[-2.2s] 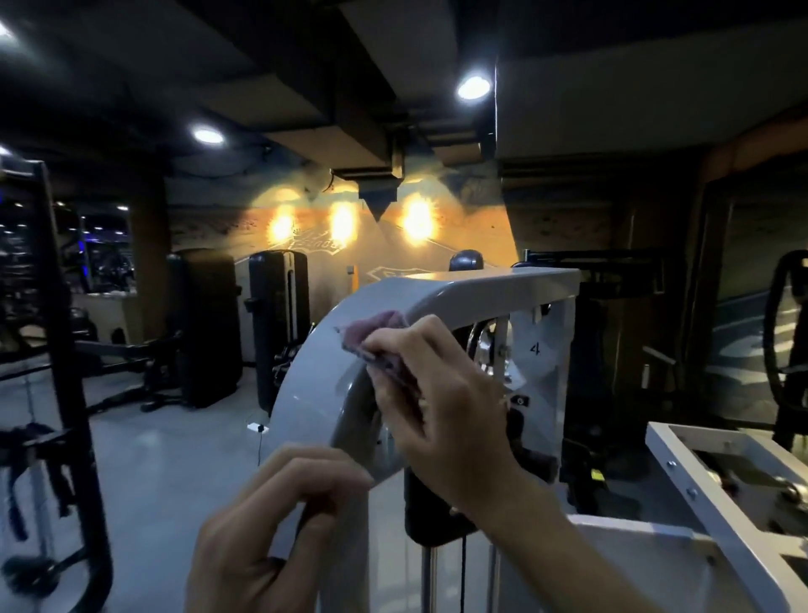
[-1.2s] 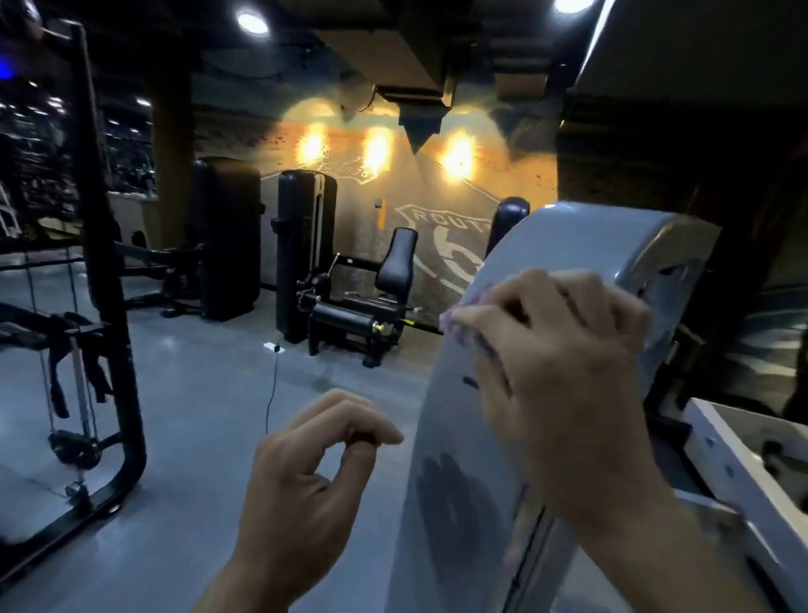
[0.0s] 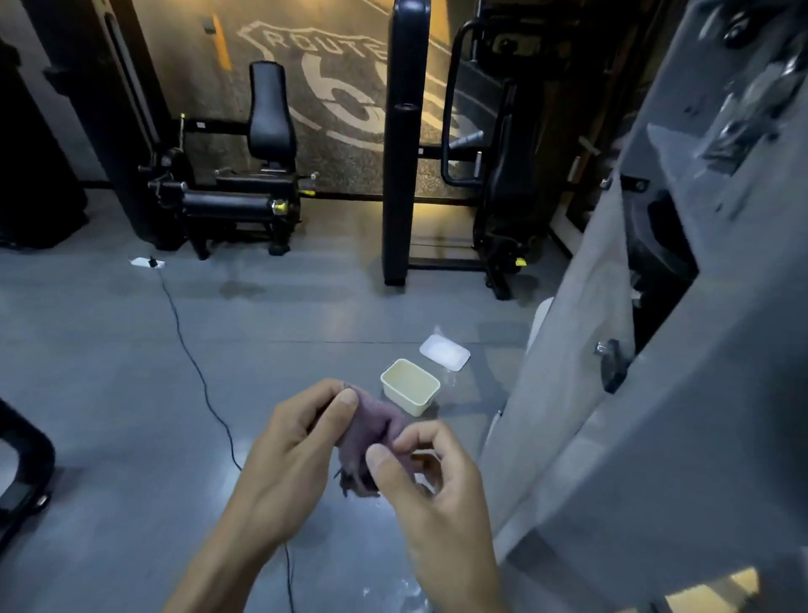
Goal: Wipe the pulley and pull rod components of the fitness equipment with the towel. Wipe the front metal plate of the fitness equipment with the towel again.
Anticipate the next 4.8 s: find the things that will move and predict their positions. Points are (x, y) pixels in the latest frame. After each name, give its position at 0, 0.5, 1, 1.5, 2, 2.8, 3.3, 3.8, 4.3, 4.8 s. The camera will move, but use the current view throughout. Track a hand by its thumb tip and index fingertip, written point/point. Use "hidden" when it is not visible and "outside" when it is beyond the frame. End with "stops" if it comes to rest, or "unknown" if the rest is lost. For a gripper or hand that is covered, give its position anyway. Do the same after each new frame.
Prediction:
small purple towel: (370, 436) (344, 388) (442, 383) (475, 345) (503, 282) (562, 242) (577, 239) (576, 246) (577, 246) (569, 284)
left hand: (356, 389)/(375, 423) (364, 345)/(374, 360) (441, 367)/(461, 364) (488, 331)/(497, 333) (510, 270)/(513, 284) (568, 246)/(568, 239) (583, 238)/(584, 234) (580, 250)/(583, 243) (580, 254)/(580, 247) (566, 293)/(567, 286)
right hand: (365, 464)/(389, 460) (357, 390)/(352, 407) (442, 383)/(449, 377) (489, 341)/(491, 338) (512, 277)/(515, 286) (540, 322)/(536, 309) (539, 318)/(535, 304) (524, 324)/(517, 308) (521, 324)/(516, 310) (519, 335)/(516, 324)

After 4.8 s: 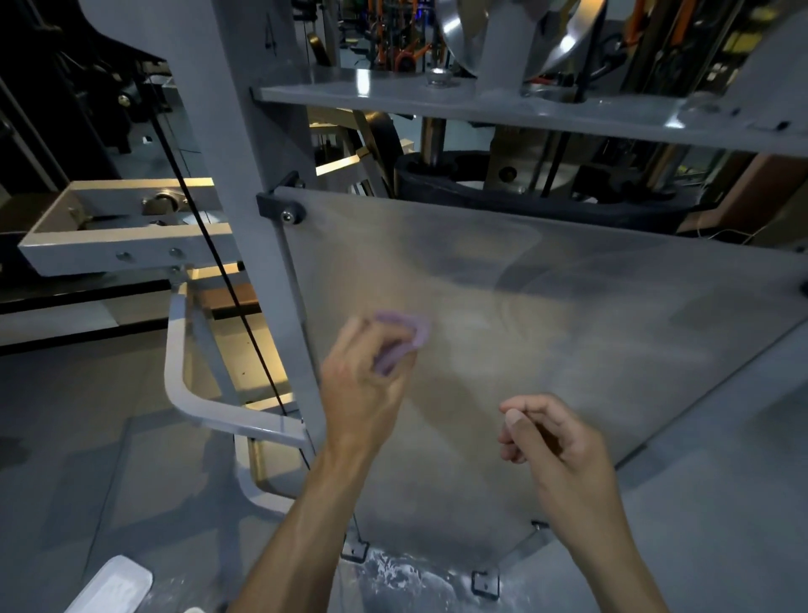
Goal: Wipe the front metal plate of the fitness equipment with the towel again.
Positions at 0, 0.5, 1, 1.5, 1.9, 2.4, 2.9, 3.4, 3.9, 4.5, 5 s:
small purple towel: (400, 339) (431, 328) (472, 367) (503, 376) (546, 352) (556, 386) (603, 351) (651, 351) (737, 323) outside outside
left hand: (413, 346)/(410, 341) (437, 337)/(437, 329) (480, 369)/(484, 368) (507, 379)/(515, 379) (536, 362)/(550, 365) (558, 398)/(567, 399) (605, 363)/(621, 363) (656, 351)/(664, 348) (728, 334)/(756, 311) outside outside
right hand: (511, 417)/(503, 419) (525, 416)/(517, 416) (575, 399)/(568, 388) (676, 331)/(688, 262) (693, 320)/(675, 261) (698, 332)/(682, 268) (743, 396)/(719, 363) (764, 385)/(746, 360) (804, 378)/(780, 364) outside outside

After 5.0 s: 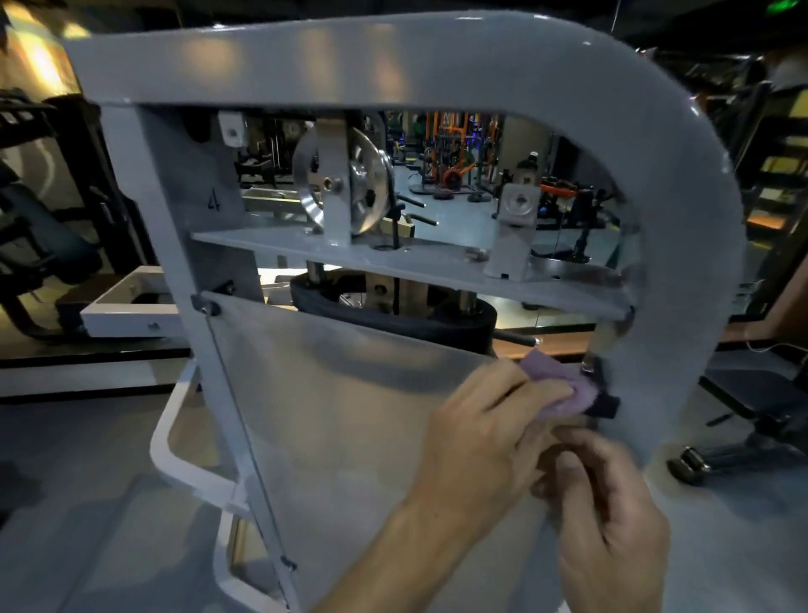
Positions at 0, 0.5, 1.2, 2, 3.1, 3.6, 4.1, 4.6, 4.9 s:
small purple towel: (559, 384) (268, 342) (208, 345) (189, 310) (235, 386) (250, 428) (284, 408) (316, 444) (351, 442)
left hand: (547, 401)/(553, 381) (288, 328)/(282, 320) (227, 335)/(218, 327) (203, 307)/(201, 295) (248, 394)/(238, 374) (260, 433)/(257, 413) (287, 411)/(286, 404) (318, 449)/(323, 447) (355, 449)/(358, 448)
right hand: (565, 446)/(559, 444) (441, 408)/(427, 399) (335, 396)/(326, 376) (299, 395)/(286, 377) (308, 399)/(291, 382) (312, 421)/(292, 401) (347, 437)/(335, 418) (369, 465)/(361, 443) (403, 489)/(396, 466)

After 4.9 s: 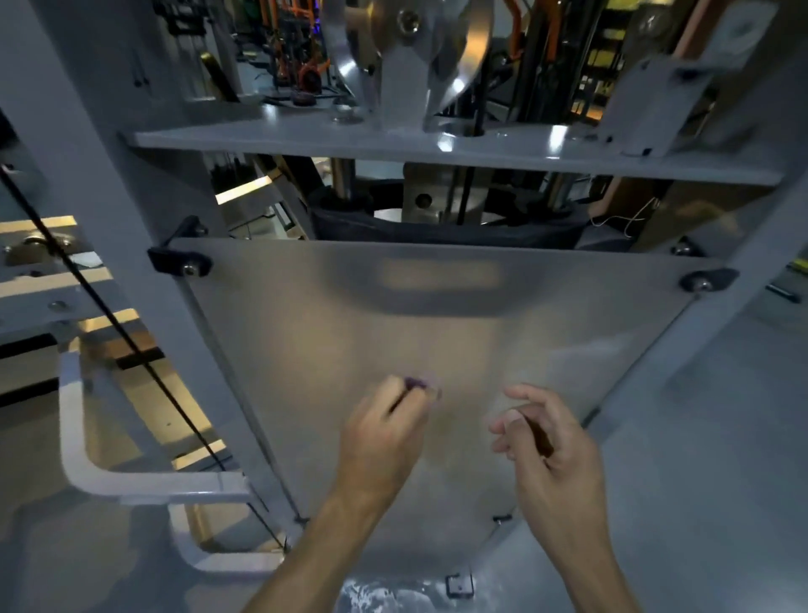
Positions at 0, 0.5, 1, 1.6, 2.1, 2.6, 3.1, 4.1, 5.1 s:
small purple towel: (419, 388) (511, 412) (563, 417) (639, 333) (665, 319) (589, 377) (518, 457) (394, 436) (286, 466)
left hand: (424, 394)/(432, 392) (512, 418)/(521, 414) (568, 417)/(571, 413) (641, 334)/(644, 322) (671, 312)/(663, 308) (586, 375)/(595, 373) (511, 451)/(502, 454) (290, 499)/(304, 498) (207, 519)/(223, 523)
right hand: (514, 417)/(506, 397) (609, 424)/(605, 405) (674, 432)/(673, 415) (685, 412)/(688, 397) (681, 401)/(687, 396) (634, 421)/(627, 409) (537, 453)/(528, 455) (385, 444)/(393, 440) (293, 477)/(280, 465)

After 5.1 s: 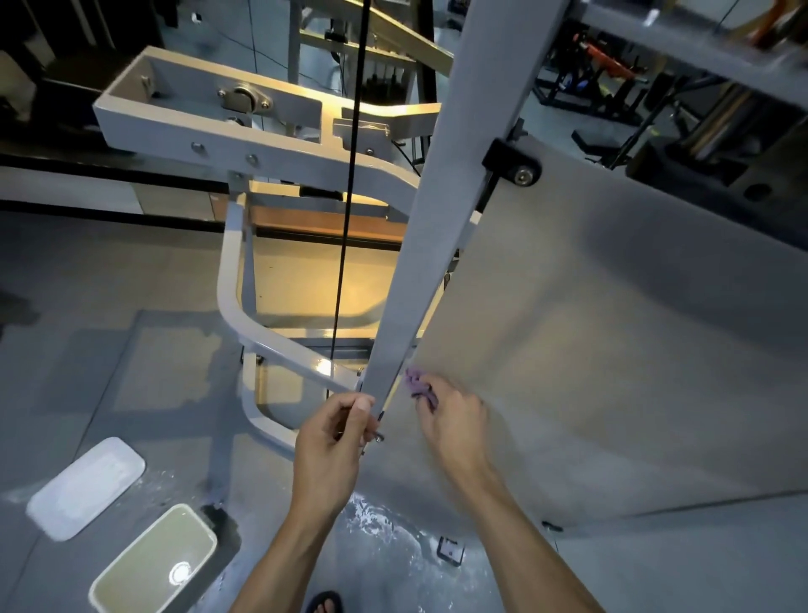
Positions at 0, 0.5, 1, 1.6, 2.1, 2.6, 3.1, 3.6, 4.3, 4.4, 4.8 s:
small purple towel: (419, 387) (419, 360) (406, 384) (550, 361) (609, 396) (668, 421) (600, 444) (484, 417) (429, 427) (450, 399) (403, 410)
left hand: (363, 401)/(375, 410) (385, 394)/(397, 405) (364, 400)/(376, 410) (461, 381)/(474, 381) (504, 385)/(522, 373) (509, 389)/(529, 372) (446, 473)/(454, 442) (389, 485)/(400, 462) (379, 452)/(387, 435) (377, 444)/(387, 424) (372, 430)/(384, 418)
right hand: (423, 399)/(414, 383) (428, 376)/(423, 361) (418, 387)/(399, 375) (561, 370)/(560, 360) (603, 400)/(614, 396) (670, 428)/(673, 410) (609, 446)/(596, 427) (497, 421)/(488, 416) (437, 421)/(433, 429) (460, 394)/(455, 399) (405, 409)/(407, 406)

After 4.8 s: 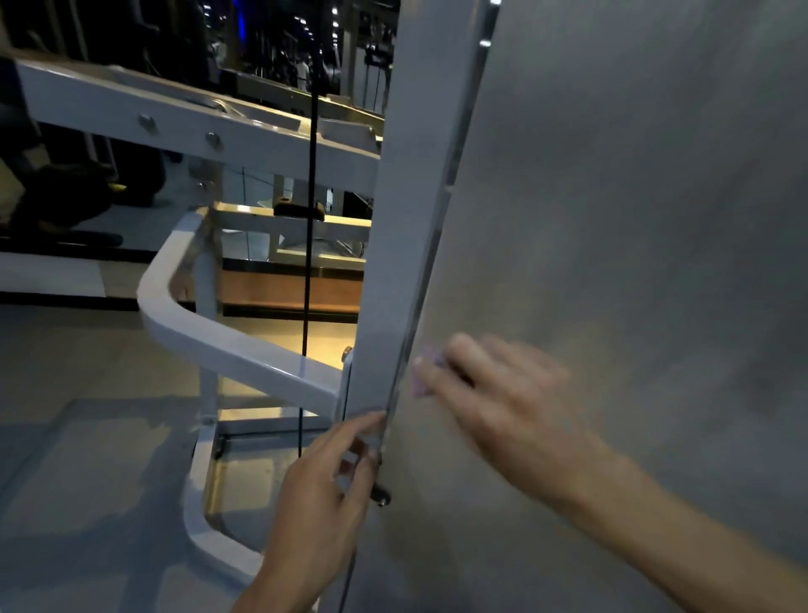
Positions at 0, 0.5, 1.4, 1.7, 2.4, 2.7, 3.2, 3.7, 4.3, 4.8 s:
small purple towel: (428, 373) (414, 349) (394, 426) (520, 450) (642, 439) outside outside outside outside outside
left hand: (372, 452)/(393, 417) (372, 437)/(386, 413) (365, 457)/(378, 442) (408, 471)/(438, 467) (519, 463)/(579, 425) (553, 465)/(611, 423) (554, 469)/(612, 419) (553, 473)/(606, 419) (538, 492)/(594, 438) (543, 517)/(593, 456)
right hand: (432, 366)/(434, 368) (422, 340)/(436, 343) (410, 433)/(407, 424) (531, 454)/(531, 435) (657, 466)/(629, 442) outside outside outside outside/(800, 538) outside

